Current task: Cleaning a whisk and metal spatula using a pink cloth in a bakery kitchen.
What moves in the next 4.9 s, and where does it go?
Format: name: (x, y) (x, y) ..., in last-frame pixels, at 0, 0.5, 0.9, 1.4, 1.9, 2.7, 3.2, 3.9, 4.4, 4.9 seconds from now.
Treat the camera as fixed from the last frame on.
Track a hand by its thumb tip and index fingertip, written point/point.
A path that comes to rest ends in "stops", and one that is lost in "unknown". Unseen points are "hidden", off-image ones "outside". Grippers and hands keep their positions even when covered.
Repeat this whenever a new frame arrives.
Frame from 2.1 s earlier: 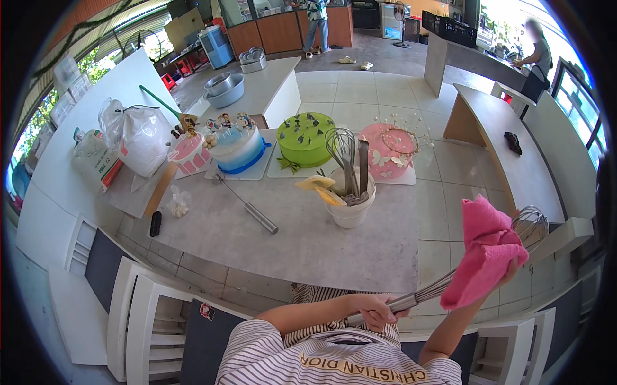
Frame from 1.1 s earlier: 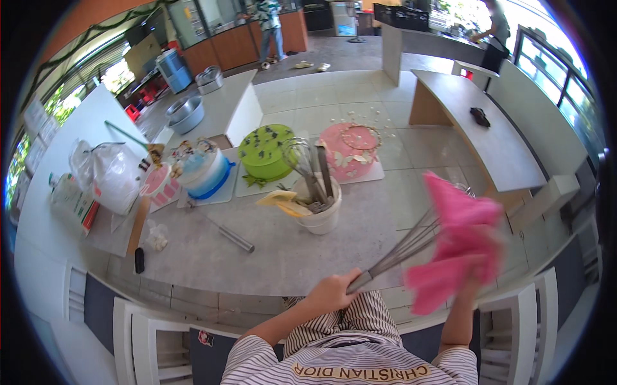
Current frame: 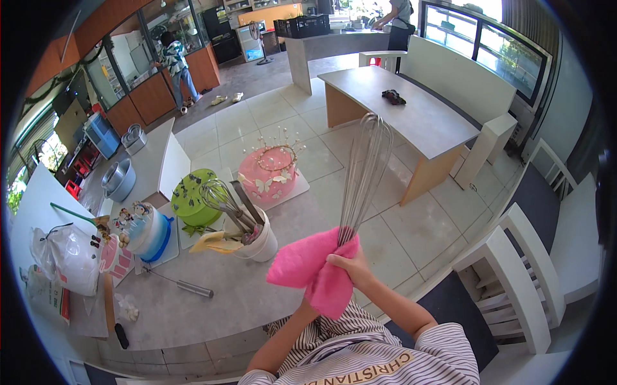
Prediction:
large metal whisk: (357, 204) (379, 216) (379, 241) (369, 241) (360, 213) (343, 214) (318, 207) (381, 219) (363, 232) (333, 215)
pink cloth: (316, 269) (378, 221) (411, 193) (449, 185) (335, 253) (373, 221) (326, 254) (363, 234) (394, 164) (380, 191)
left hand: (330, 285)/(327, 271) (340, 297)/(343, 300) (337, 314)/(339, 315) (330, 315)/(328, 317) (334, 284)/(330, 266) (324, 298)/(310, 281) (326, 265)/(324, 254) (353, 292)/(345, 277) (339, 301)/(332, 285) (322, 289)/(321, 280)
right hand: (332, 251)/(332, 236) (397, 191)/(392, 184) (414, 153)/(416, 155) (469, 151)/(478, 151) (323, 256)/(332, 233) (415, 200)/(392, 189) (333, 266)/(330, 245) (363, 229)/(368, 217) (405, 159)/(401, 149) (412, 185)/(389, 173)

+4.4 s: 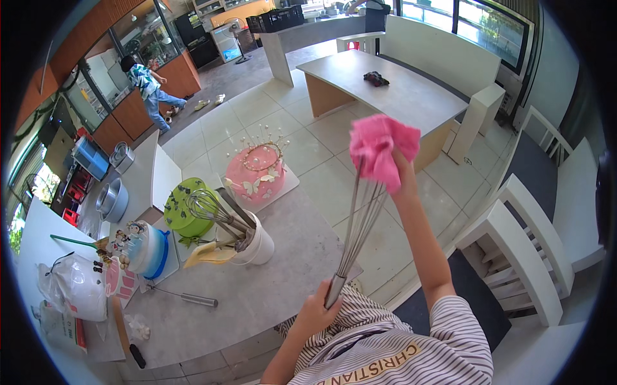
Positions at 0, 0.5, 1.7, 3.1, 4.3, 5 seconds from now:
large metal whisk: (359, 223) (325, 209) (337, 210) (374, 190) (356, 190) (359, 235)
pink cloth: (382, 149) (371, 179) (355, 250) (331, 230) (313, 238) (367, 196)
left hand: (342, 297)/(333, 282) (323, 287)/(321, 277) (326, 269)/(337, 263) (345, 276)/(358, 268) (335, 268)/(350, 262) (334, 288)/(340, 305)
right hand: (393, 143)/(388, 133) (403, 169)/(378, 159) (355, 225)/(342, 218) (383, 227)/(369, 226) (353, 222)/(339, 218) (384, 170)/(377, 167)

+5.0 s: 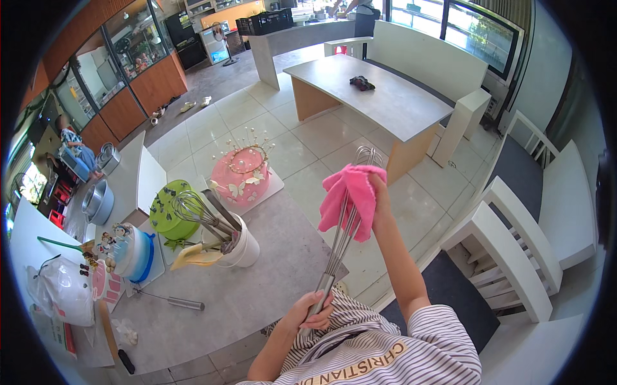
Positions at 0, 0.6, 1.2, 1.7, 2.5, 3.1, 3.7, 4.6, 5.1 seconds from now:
large metal whisk: (343, 236) (347, 250) (351, 205) (338, 226) (328, 194) (344, 203) (351, 258) (332, 236) (361, 216)
pink cloth: (351, 198) (409, 176) (328, 226) (359, 184) (346, 207) (330, 265) (369, 216) (392, 211) (342, 244)
left hand: (320, 289)/(326, 305) (312, 315)/(318, 322) (331, 268)/(321, 254) (314, 288)/(306, 280) (316, 265)/(317, 264) (316, 276)/(317, 261) (323, 307)/(322, 325) (318, 306)/(313, 312) (337, 283)/(325, 276)
right hand: (368, 172)/(360, 170) (407, 150)/(404, 157) (340, 195)/(339, 193) (371, 150)/(369, 149) (390, 192)/(359, 176) (342, 231)/(331, 223) (388, 192)/(380, 183) (392, 195)/(395, 190) (346, 220)/(348, 209)

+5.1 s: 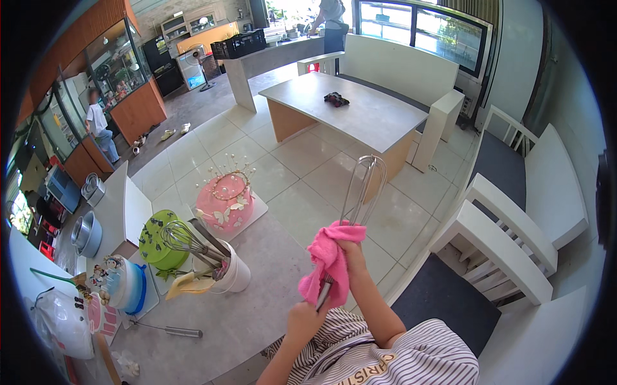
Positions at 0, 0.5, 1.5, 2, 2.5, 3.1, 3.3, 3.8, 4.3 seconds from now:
large metal whisk: (345, 231) (333, 258) (335, 224) (338, 282) (340, 289) (331, 235) (342, 249) (338, 257) (333, 274)
pink cloth: (330, 260) (341, 229) (314, 275) (349, 242) (364, 233) (307, 269) (324, 268) (338, 248) (362, 230)
left hand: (330, 298)/(316, 293) (319, 324)/(307, 324) (321, 295)/(320, 301) (313, 325)/(316, 345) (317, 342)/(311, 353) (334, 282)/(318, 265) (329, 302)/(320, 289) (316, 326)/(307, 316) (300, 342)/(292, 333)
right hand: (330, 237)/(331, 226) (354, 201)/(346, 198) (327, 243)/(318, 240) (372, 214)/(364, 207) (379, 205)/(383, 203) (314, 244)/(316, 241) (330, 241)/(329, 239) (350, 218)/(347, 212) (371, 198)/(373, 196)

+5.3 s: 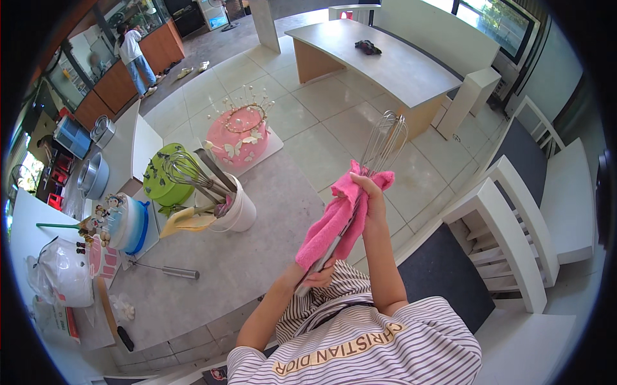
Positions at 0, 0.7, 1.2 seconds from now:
large metal whisk: (359, 197) (323, 232) (311, 217)
pink cloth: (340, 214) (343, 191) (384, 166)
left hand: (320, 249)/(326, 271) (285, 277)/(287, 299) (294, 276)/(296, 289)
right hand: (353, 175)/(351, 175) (365, 148)/(361, 150) (422, 148)/(406, 149)

